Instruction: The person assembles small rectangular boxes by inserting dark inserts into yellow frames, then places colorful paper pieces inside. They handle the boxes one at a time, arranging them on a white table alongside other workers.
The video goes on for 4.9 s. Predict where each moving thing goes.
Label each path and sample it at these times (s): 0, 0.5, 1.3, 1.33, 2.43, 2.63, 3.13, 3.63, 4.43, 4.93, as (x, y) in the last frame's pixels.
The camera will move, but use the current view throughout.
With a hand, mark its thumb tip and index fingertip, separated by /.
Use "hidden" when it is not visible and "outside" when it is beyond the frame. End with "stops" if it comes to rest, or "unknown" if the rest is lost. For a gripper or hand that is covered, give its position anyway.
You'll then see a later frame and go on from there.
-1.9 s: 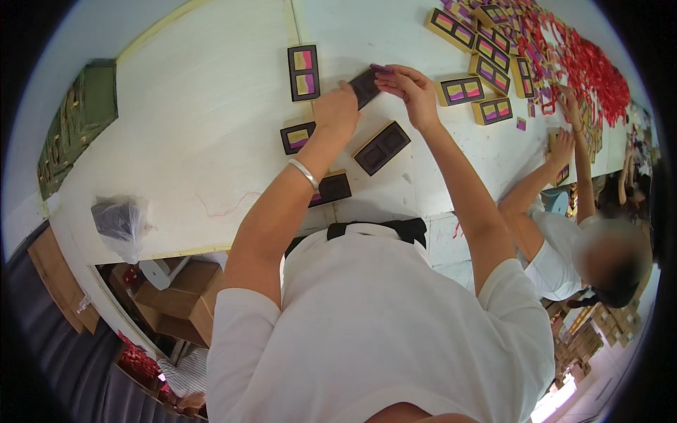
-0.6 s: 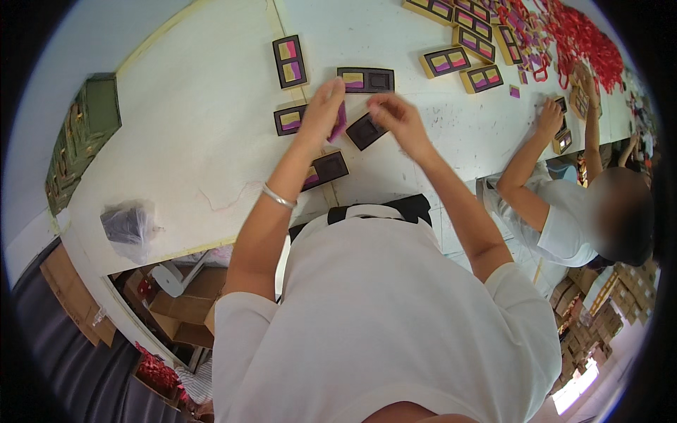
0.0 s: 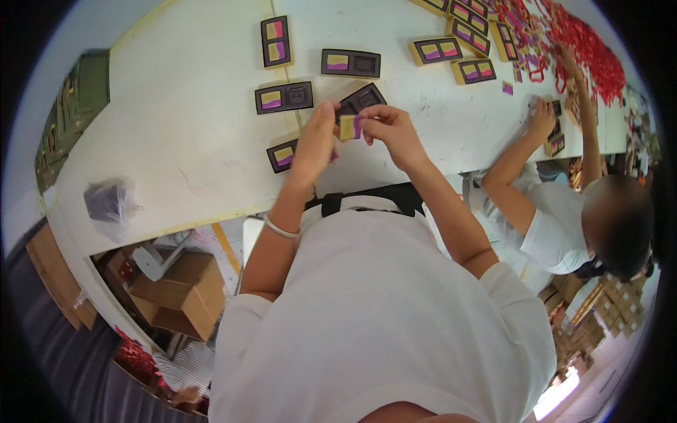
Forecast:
gold box with black insert: (360, 104) (360, 104) (351, 108) (352, 106) (387, 94) stops
purple and gold packet: (350, 127) (352, 127) (337, 114) (338, 114) (376, 99) stops
purple and gold packet: (333, 154) hidden hidden hidden outside outside stops
left hand: (334, 107)/(338, 108) (347, 130)/(344, 132) (337, 133)/(329, 100) (336, 132)/(329, 99) outside outside (443, 18)/(446, 12) (511, 35)/(511, 34) (502, 26)/(501, 28) (501, 27)/(501, 27)
right hand: (362, 122)/(359, 119) (358, 131)/(355, 113) (346, 115)/(346, 112) (346, 115)/(346, 112) (500, 53)/(501, 48) (504, 37)/(506, 32) (529, 28)/(540, 30) (532, 40)/(521, 14) (533, 43)/(534, 38) (523, 36)/(526, 35)

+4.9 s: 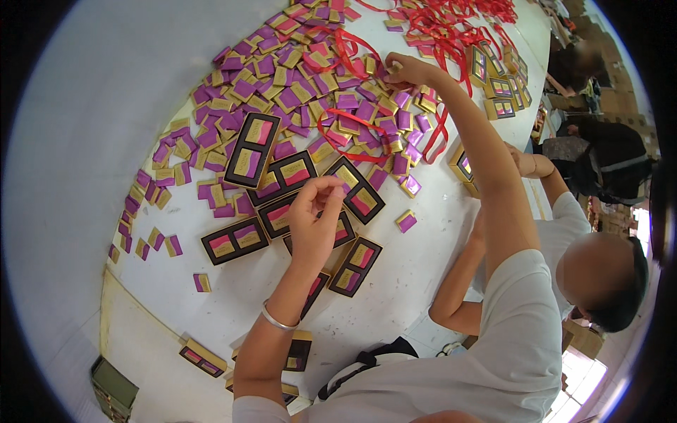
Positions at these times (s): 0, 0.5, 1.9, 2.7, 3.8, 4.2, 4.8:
gold box with black insert: (297, 352) (297, 352) (297, 352) (297, 352) (296, 337) (296, 347) (295, 358)
purple and gold packet: (294, 363) (294, 363) (294, 363) (294, 363) (294, 345) (294, 352) (293, 359)
pink and gold packet: hidden hidden hidden (330, 390) (300, 331) (301, 341) (302, 338)
left hand: (339, 188)/(341, 182) (344, 144)/(364, 147) (340, 217)/(339, 230) (309, 377)/(329, 367) (308, 348)/(279, 338) (291, 356)/(277, 340) (278, 398)/(273, 379)
right hand: (385, 80)/(387, 68) (390, 83)/(393, 76) (375, 87)/(391, 75) (335, 398)/(321, 378) (309, 329)/(299, 329) (312, 335)/(305, 328) (292, 398)/(274, 389)

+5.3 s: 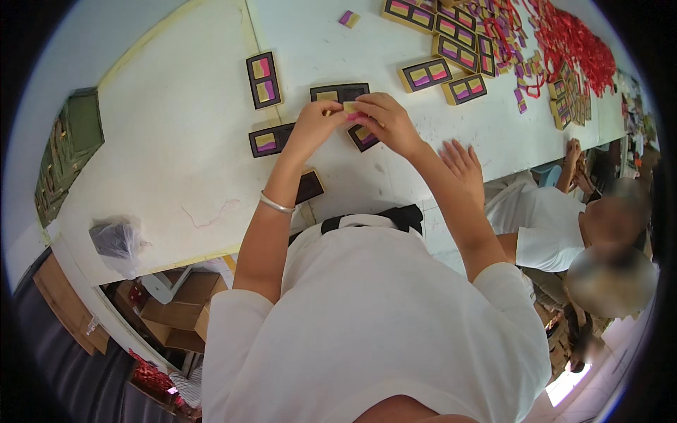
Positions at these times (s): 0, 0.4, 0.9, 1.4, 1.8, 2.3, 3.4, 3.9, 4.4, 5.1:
gold box with black insert: (340, 94) (339, 96) (353, 82) stops
gold box with black insert: (369, 131) (369, 131) (369, 131) (369, 131) (369, 131) (369, 131) (369, 131) (369, 131) (381, 125) (433, 119)
gold box with black insert: (275, 139) (275, 139) (275, 139) (275, 139) (275, 139) (275, 139) (275, 139) (275, 133) (289, 131) (389, 123)
gold box with black insert: (303, 188) (303, 188) (303, 188) (303, 188) (303, 188) (301, 179) (326, 176) (326, 176) (326, 176) (369, 192)
gold box with black insert: (263, 80) (263, 80) (263, 80) (263, 80) (263, 80) (263, 80) (263, 80) (263, 80) (267, 75) (362, 64)
purple and gold packet: (327, 97) (328, 97) (344, 86) stops
pink and gold packet: (388, 120) (388, 120) (388, 120) (388, 120) (388, 120) (388, 120) (388, 120) (388, 120) (390, 121) (440, 114)
pink and gold packet: (352, 110) (351, 95) (364, 80) stops
pink and gold packet: hidden hidden (302, 188) (305, 188) (305, 222) (309, 185) hidden hidden (343, 178) hidden
pink and gold packet: hidden hidden (297, 199) (288, 194) hidden hidden (298, 162) (287, 129) (297, 128) (385, 122)
left hand: (347, 114)/(339, 105) (327, 101)/(313, 80) (291, 180)/(296, 167) (296, 196)/(296, 188) (307, 215)/(308, 209) (289, 194)/(271, 168) (290, 167)/(288, 151) (287, 152)/(274, 124) (302, 123)/(287, 86) (379, 116)/(366, 83)
right hand: (360, 122)/(357, 106) (359, 98)/(353, 95) (310, 198)/(300, 182) (313, 188)/(313, 184) (315, 228)/(300, 213) (308, 193)/(315, 183) (305, 177)/(301, 164) (291, 137)/(295, 131) (334, 138)/(352, 111) (375, 167)/(381, 144)

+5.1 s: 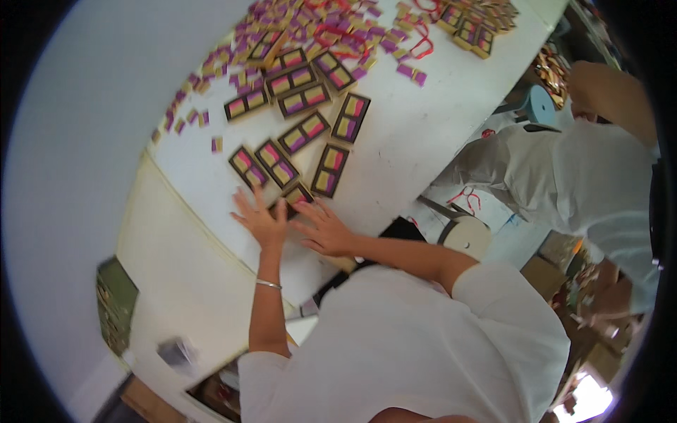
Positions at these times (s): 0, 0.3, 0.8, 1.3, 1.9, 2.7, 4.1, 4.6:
gold box with black insert: (276, 164) (276, 164) (276, 164) (282, 165) (330, 140) hidden hidden hidden
gold box with black insert: (330, 170) (330, 170) (330, 170) (330, 170) (330, 170) (445, 122) (546, 221) hidden
gold box with black insert: (292, 202) (289, 202) (289, 202) (299, 200) (360, 173) hidden hidden hidden
gold box with black insert: (315, 261) (330, 263) (413, 126) (383, 122) (494, 81) (621, 212) hidden hidden
gold box with black insert: (249, 169) (249, 169) (249, 169) (250, 164) (304, 145) hidden hidden hidden
gold box with black insert: (304, 133) (304, 133) (304, 133) (304, 133) (365, 97) (616, 196) hidden hidden
gold box with black insert: (351, 117) (351, 117) (351, 117) (351, 117) (434, 72) (628, 185) hidden hidden
left hand: (284, 200)/(254, 185) (312, 245)/(326, 244) (321, 177)/(326, 172) (305, 172)/(277, 146) (367, 136)/(341, 110) (582, 266)/(575, 274) (510, 313)/(505, 313) (527, 284)/(522, 282)
right hand: (302, 243)/(293, 224) (315, 252)/(308, 245) (374, 139)/(368, 118) (367, 148)/(374, 117) (390, 112)/(391, 86) (395, 135)/(408, 108) (469, 321)/(467, 320) (513, 294)/(511, 291)

